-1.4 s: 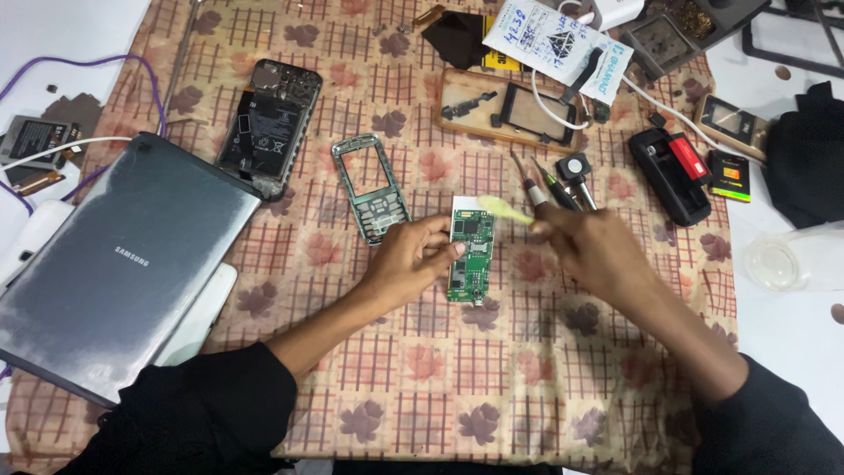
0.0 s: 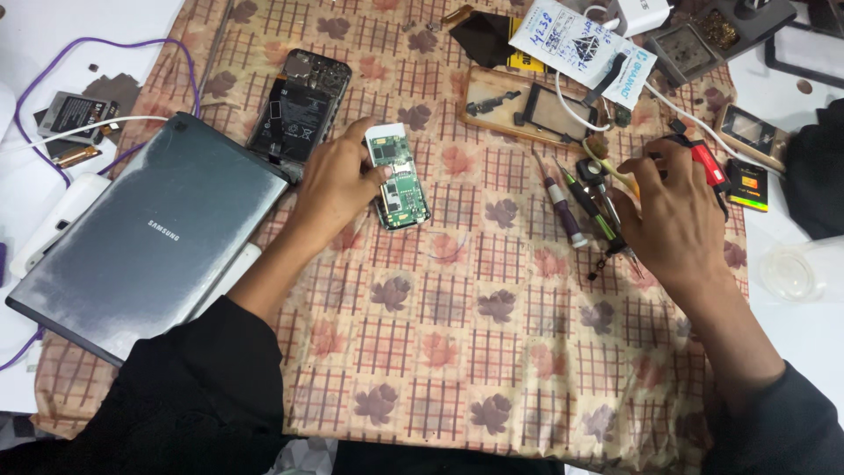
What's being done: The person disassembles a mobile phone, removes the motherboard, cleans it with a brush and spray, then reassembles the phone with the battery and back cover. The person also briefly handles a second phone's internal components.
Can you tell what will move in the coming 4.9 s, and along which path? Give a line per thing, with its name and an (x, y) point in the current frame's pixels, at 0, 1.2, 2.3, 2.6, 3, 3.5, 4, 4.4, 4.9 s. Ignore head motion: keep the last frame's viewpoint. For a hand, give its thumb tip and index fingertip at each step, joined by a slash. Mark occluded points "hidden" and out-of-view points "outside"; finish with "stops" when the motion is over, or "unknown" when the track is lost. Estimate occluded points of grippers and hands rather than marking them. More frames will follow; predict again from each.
yellow-orange toothbrush: (625, 183) (650, 198) stops
green phone motherboard: (397, 177) (468, 275) (462, 274) (463, 274) (463, 276) (478, 278) (474, 275) (476, 280) (474, 270)
silver-edged phone front housing: (400, 193) (468, 274) (462, 273) (462, 274) (463, 275) (478, 278) (474, 275) (475, 280) (474, 269)
left hand: (387, 169)/(374, 113) (456, 275)/(471, 222) (457, 316)/(475, 225) (452, 316)/(472, 230) (453, 317)/(475, 226) (471, 283)/(478, 227) (454, 238)/(455, 182) (408, 187)/(396, 159) (454, 230)/(444, 193)
right hand: (612, 193)/(631, 169) (488, 324)/(476, 278) (497, 310)/(480, 286) (507, 317)/(479, 289) (506, 327)/(474, 292) (507, 319)/(489, 289) (507, 318)/(490, 289) (503, 317)/(490, 293) (536, 367)/(517, 356)

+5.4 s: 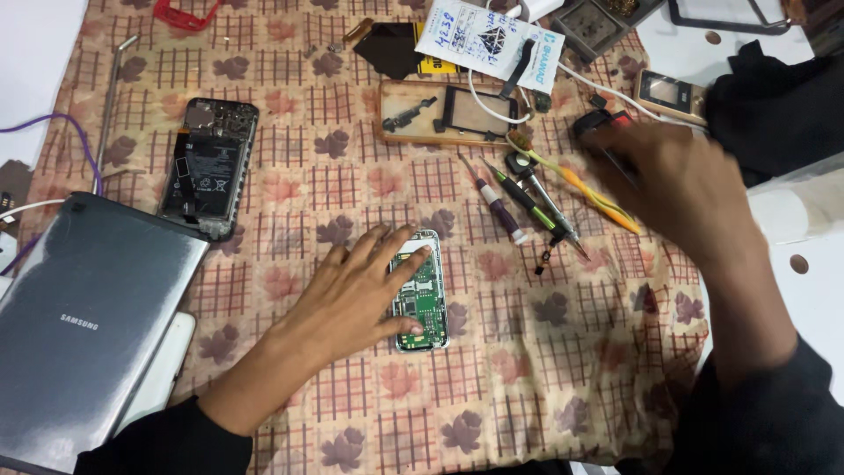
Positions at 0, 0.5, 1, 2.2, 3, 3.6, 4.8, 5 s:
silver-edged phone front housing: (421, 292) (423, 291) (422, 286) (419, 292) (417, 285) (417, 285) (447, 280) (447, 286)
black phone inner frame: (597, 135) (597, 135) (608, 155) (400, 293) (399, 292) (399, 291) (408, 300) (406, 306)
red phone battery: (622, 121) (633, 130) (641, 137) (630, 148) stops
left hand: (418, 335)/(422, 253) (412, 361)/(423, 249) (416, 356)/(421, 244) (412, 283)/(406, 203) (413, 264)/(401, 208) (413, 279)/(410, 222) (426, 296)/(421, 252) (424, 298)/(421, 269)
right hand: (591, 181)/(593, 144) (623, 144)/(648, 99) (609, 152)/(625, 137) (438, 343)/(418, 297) (434, 344)/(412, 338) (437, 338)/(409, 338) (472, 296)/(470, 254) (469, 303)/(470, 271)

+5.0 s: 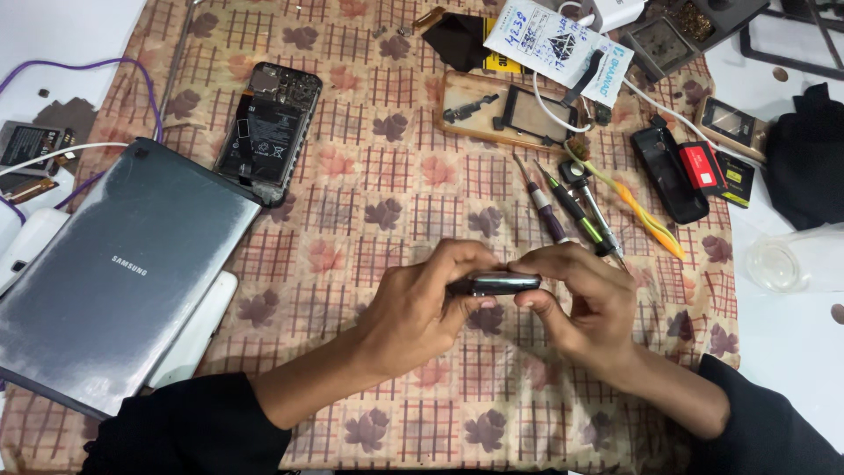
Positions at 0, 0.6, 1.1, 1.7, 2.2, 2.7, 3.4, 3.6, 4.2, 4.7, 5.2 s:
green phone motherboard: hidden (493, 292) (496, 255) (478, 218) (460, 263) (455, 265) (455, 268) (454, 265) (462, 297) (459, 232) (460, 238)
silver-edged phone front housing: (501, 278) (492, 273) (497, 243) (476, 208) (458, 259) (453, 261) (454, 264) (453, 262) (459, 267) (459, 265) (459, 272)
black phone inner frame: (500, 285) (492, 275) (497, 244) (476, 210) (458, 259) (453, 261) (454, 264) (453, 262) (459, 267) (459, 265) (459, 272)
red phone battery: (702, 168) (702, 168) (702, 168) (702, 168) (702, 168) (703, 169) (706, 167) (574, 220) (466, 258) (457, 277) (452, 285)
left hand: (473, 288)/(480, 259) (482, 273)/(472, 249) (477, 278)/(478, 260) (480, 270)/(474, 236) (451, 240)/(449, 206) (442, 243)/(440, 210) (444, 244)/(439, 210) (446, 243)/(443, 214) (437, 216)/(452, 217) (444, 227)/(452, 214) (449, 232)/(457, 219)
right hand: (518, 299)/(522, 269) (521, 293)/(517, 250) (516, 274)/(507, 259) (513, 277)/(516, 260) (502, 318)/(499, 304) (699, 170)/(730, 137) (740, 152)/(697, 145) (620, 206)/(565, 179) (475, 261)/(483, 224) (469, 277)/(475, 242) (465, 294)/(468, 249)

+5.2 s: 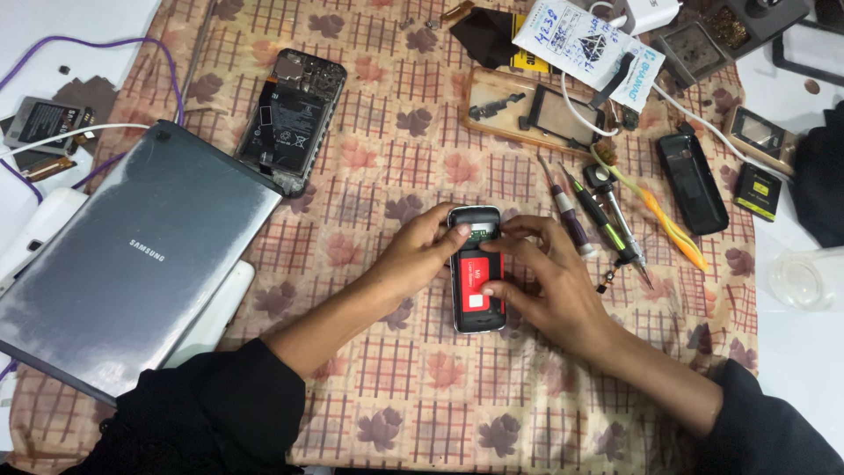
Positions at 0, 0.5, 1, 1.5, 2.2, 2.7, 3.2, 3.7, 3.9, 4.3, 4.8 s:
green phone motherboard: (479, 235) (474, 234) (488, 234) (503, 233) (493, 225) (486, 220) (483, 222) (482, 223) (484, 224) (480, 234) (487, 241)
silver-edged phone front housing: (476, 269) (475, 270) (498, 255) (496, 251) (504, 267) (483, 245) (478, 248) (480, 251) (481, 252) (476, 265) (485, 271)
black phone inner frame: (476, 269) (475, 270) (498, 256) (496, 253) (504, 269) (483, 247) (478, 249) (480, 251) (481, 252) (476, 265) (485, 273)
red phone battery: (480, 281) (481, 283) (503, 275) (497, 275) (503, 283) (485, 265) (480, 273) (479, 270) (479, 272) (478, 283) (481, 297)
left hand: (468, 229)/(476, 216) (480, 267)/(476, 218) (493, 275)/(505, 216) (490, 257)/(493, 205) (498, 289)/(498, 244) (463, 217)/(476, 209) (459, 216)/(469, 210) (474, 232)/(476, 210) (475, 240)/(472, 209) (462, 235)/(465, 232) (471, 244)/(473, 242)
right hand: (484, 291)/(488, 247) (482, 289)/(484, 247) (500, 284)/(509, 259) (520, 260)/(522, 238) (509, 285)/(556, 248) (483, 279)/(497, 229) (488, 283)/(500, 246) (492, 272)/(490, 240) (490, 271)/(489, 236) (480, 311)/(488, 250) (485, 318)/(482, 268)

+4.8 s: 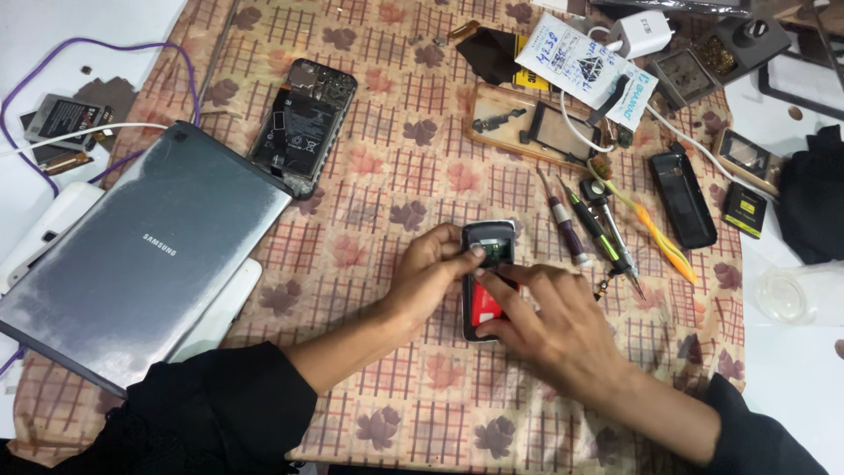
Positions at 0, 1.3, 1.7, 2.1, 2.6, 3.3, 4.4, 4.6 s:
green phone motherboard: (492, 251) (486, 237) (487, 242) (484, 286) (482, 292) (477, 267) stops
silver-edged phone front housing: (489, 280) (483, 268) (485, 270) (486, 273) (485, 269) (477, 258) (489, 249) (486, 256)
black phone inner frame: (489, 281) (483, 268) (485, 270) (486, 273) (485, 269) (477, 258) (489, 249) (486, 256)
red phone battery: (491, 302) (490, 291) (495, 288) (510, 284) (504, 270) (519, 263) (551, 262) (534, 264)
left hand: (477, 253)/(478, 251) (470, 237)/(472, 235) (473, 239)/(476, 235) (476, 242)/(479, 233) (474, 238)/(476, 233) (465, 230)/(465, 219) (481, 241)/(482, 216) (479, 237)/(482, 213)
right hand: (488, 326)/(488, 276) (502, 302)/(495, 258) (512, 306)/(522, 301) (514, 303)/(528, 309) (511, 287)/(539, 281) (527, 284)/(523, 224) (552, 271)/(583, 234) (537, 275)/(554, 236)

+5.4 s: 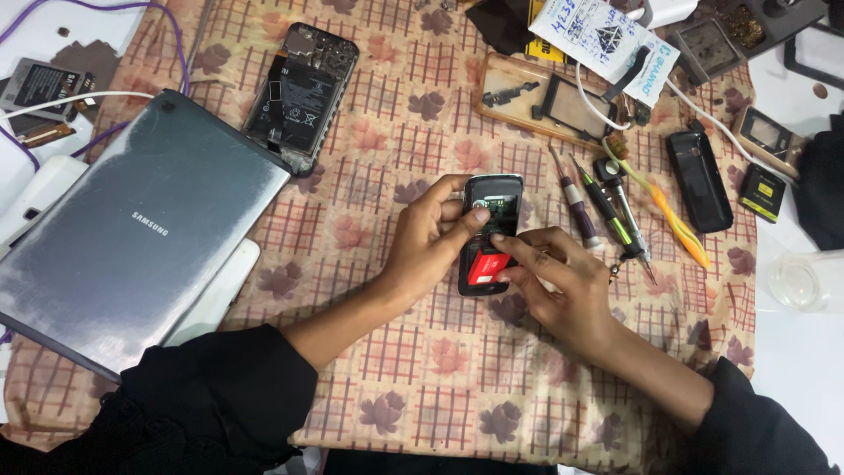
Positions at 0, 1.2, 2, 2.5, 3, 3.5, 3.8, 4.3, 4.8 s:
green phone motherboard: (494, 210) (483, 202) (495, 199) (498, 190) (502, 202) (487, 175) (477, 174) hidden hidden
silver-edged phone front housing: (489, 235) (481, 233) (492, 227) (493, 222) (495, 222) (485, 206) (478, 203) (484, 224) (499, 231)
black phone inner frame: (489, 235) (481, 233) (492, 227) (493, 222) (495, 222) (485, 206) (478, 203) (484, 224) hidden
red phone battery: (491, 263) (484, 255) (493, 249) (495, 241) (493, 242) (490, 222) (485, 222) (488, 242) hidden
black phone back cover: (699, 182) (699, 182) (699, 182) (699, 182) (699, 182) (699, 182) (703, 169) (534, 218) (501, 233)
left hand: (485, 212)/(485, 187) (471, 202)/(472, 185) (490, 217)/(482, 184) (483, 249)/(466, 200) (484, 261)/(481, 217) (490, 248)/(490, 205) (479, 228)/(483, 210) (486, 214)/(489, 178) (499, 244)/(492, 190)
right hand: (502, 271)/(495, 236) (494, 281)/(492, 253) (484, 277)/(503, 230) (506, 257)/(505, 221) (508, 264)/(519, 244) (535, 249)/(527, 214) (674, 177)/(701, 166) (563, 219)/(559, 193) (528, 224)/(533, 189)

